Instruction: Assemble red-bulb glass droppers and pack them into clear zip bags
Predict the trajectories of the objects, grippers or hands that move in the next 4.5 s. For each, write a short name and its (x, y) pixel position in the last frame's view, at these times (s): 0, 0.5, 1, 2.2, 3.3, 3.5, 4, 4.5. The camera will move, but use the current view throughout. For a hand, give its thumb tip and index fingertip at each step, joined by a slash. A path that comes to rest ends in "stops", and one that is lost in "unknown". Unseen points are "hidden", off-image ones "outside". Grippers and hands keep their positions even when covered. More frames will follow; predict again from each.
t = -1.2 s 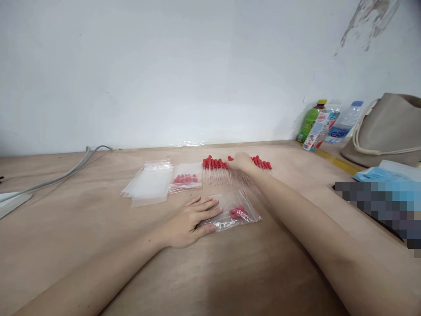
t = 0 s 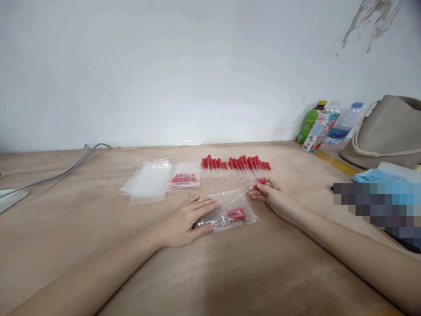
red-bulb glass dropper: (250, 189) (231, 206) (225, 208) (225, 208) hidden hidden hidden hidden
red-bulb glass dropper: hidden hidden hidden (243, 161) (227, 203) (226, 201) (223, 205) (223, 205)
right hand: (255, 185)/(258, 181) (241, 202)/(238, 202) (244, 185)/(244, 184) (240, 165)/(241, 157) (238, 197)/(237, 196) (237, 197)/(240, 196) (243, 195)/(240, 196) (234, 170)/(231, 166)

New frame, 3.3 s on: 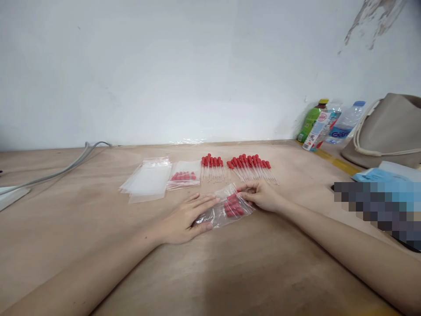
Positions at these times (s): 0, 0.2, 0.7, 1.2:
right hand: (237, 196)/(236, 194) (236, 196)/(239, 195) (243, 193)/(239, 194) (234, 169)/(231, 165)

